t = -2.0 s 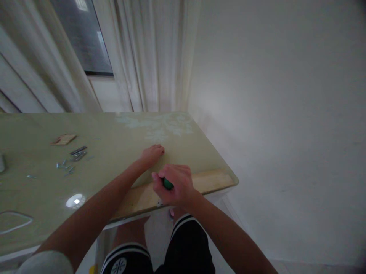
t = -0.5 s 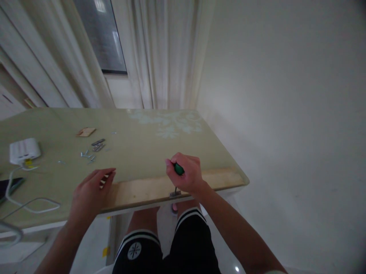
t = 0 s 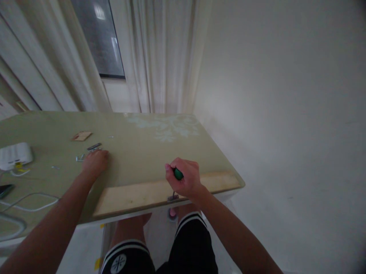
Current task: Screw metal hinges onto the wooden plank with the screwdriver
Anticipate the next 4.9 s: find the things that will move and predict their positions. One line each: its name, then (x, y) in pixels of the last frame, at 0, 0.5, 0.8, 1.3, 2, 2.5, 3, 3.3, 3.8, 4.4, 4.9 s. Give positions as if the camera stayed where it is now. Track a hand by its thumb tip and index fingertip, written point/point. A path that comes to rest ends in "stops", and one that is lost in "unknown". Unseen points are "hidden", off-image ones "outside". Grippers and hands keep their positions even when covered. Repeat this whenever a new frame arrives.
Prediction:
green-handled screwdriver: (177, 177) (180, 176) (180, 176) (180, 176) (179, 179) (179, 179) (183, 175) (177, 177) (174, 176) (168, 179) (168, 181)
small screw: hidden (139, 163) (168, 192) (170, 194) hidden hidden (170, 194) stops
right hand: (167, 166)/(173, 174) (171, 164)/(176, 173) (171, 165)/(175, 173) (171, 165)/(175, 173) (170, 168)/(174, 176) (169, 169)/(173, 176) (177, 159)/(182, 168) (167, 165)/(173, 174) (162, 166)/(168, 174) (158, 176)/(167, 167) (168, 189)/(166, 175)

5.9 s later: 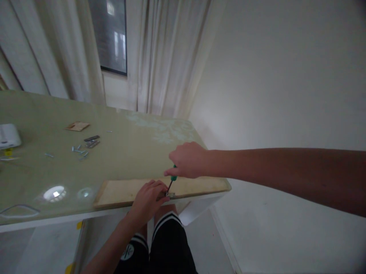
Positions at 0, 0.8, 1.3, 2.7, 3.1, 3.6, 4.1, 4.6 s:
green-handled screwdriver: (174, 177) (175, 182) (176, 181) (167, 191) (170, 186) (171, 177) (167, 171) (169, 170)
right hand: (167, 177)/(174, 164) (177, 181)/(178, 179) (178, 184)/(179, 181) (173, 180)/(164, 183) (172, 181)/(169, 173) (171, 182)/(162, 170) (158, 179)/(157, 166) (162, 174)/(156, 158)

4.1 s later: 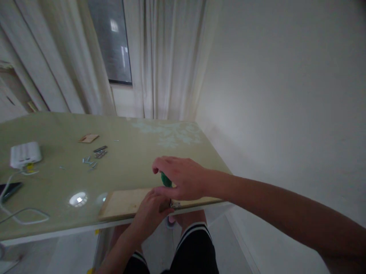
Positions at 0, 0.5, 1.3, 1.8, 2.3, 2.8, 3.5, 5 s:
green-handled screwdriver: (166, 181) (167, 181) (178, 182) (176, 186) (174, 179) (177, 181) (177, 183) (181, 193)
long wooden plank: (172, 197) (172, 197) (172, 197) (172, 197) (172, 197) (172, 197) (172, 197) (170, 205)
left hand: (168, 208)/(168, 208) (168, 207)/(173, 201) (169, 209)/(170, 207) (167, 207)/(171, 202) (168, 208)/(170, 206) (169, 209)/(170, 206) (169, 209)/(170, 206) (171, 213)/(173, 198)
right hand: (156, 191)/(155, 176) (159, 186)/(152, 168) (173, 184)/(172, 173) (169, 193)/(170, 176) (167, 184)/(168, 168) (172, 187)/(174, 172) (176, 188)/(176, 171) (177, 201)/(177, 188)

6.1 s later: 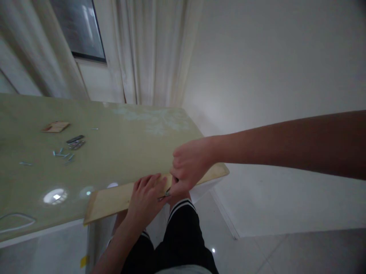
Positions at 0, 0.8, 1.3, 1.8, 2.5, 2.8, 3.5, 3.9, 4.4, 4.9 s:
green-handled screwdriver: (175, 182) (179, 171) (180, 174) (172, 177) (175, 177) (177, 176) (171, 182) (167, 185) (176, 173) (171, 173)
left hand: (166, 194)/(166, 180) (169, 193)/(168, 180) (172, 192)/(168, 179) (166, 193)/(167, 180) (168, 194)/(166, 182) (167, 194)/(167, 179) (163, 194)/(164, 188) (166, 192)/(165, 186) (165, 194)/(167, 180) (166, 194)/(165, 183)
right hand: (179, 181)/(173, 185) (179, 181)/(181, 171) (180, 182)/(183, 173) (178, 180)/(175, 170) (172, 184)/(173, 182) (183, 182)/(185, 173) (170, 198)/(172, 199) (167, 185)/(155, 180) (171, 180)/(171, 171) (162, 179)/(161, 168)

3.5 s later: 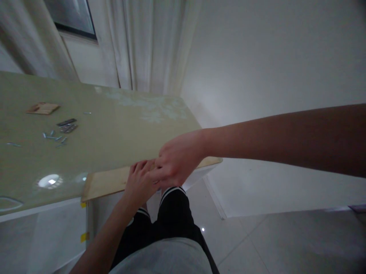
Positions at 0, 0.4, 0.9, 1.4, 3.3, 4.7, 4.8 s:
green-handled screwdriver: (166, 166) (162, 169) (171, 158) (167, 157) (165, 155) (168, 151) (166, 153)
left hand: (158, 178)/(160, 173) (161, 177)/(161, 171) (161, 178)/(163, 166) (161, 179)/(161, 169) (158, 178)/(160, 173) (159, 179)/(158, 170) (160, 178)/(159, 168)
right hand: (165, 180)/(167, 181) (162, 169)/(151, 164) (167, 164)/(167, 156) (158, 163)/(157, 152) (150, 169)/(141, 166) (155, 145)/(150, 147) (163, 145)/(148, 150)

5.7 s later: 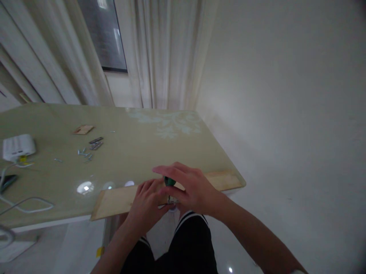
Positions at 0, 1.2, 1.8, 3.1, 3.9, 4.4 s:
green-handled screwdriver: (170, 183) (169, 186) (170, 180) (169, 183) (171, 177) (176, 176)
right hand: (164, 190)/(152, 170) (170, 192)/(155, 177) (170, 185)/(161, 168) (163, 195)/(155, 168) (165, 187)/(164, 169) (167, 184)/(168, 167)

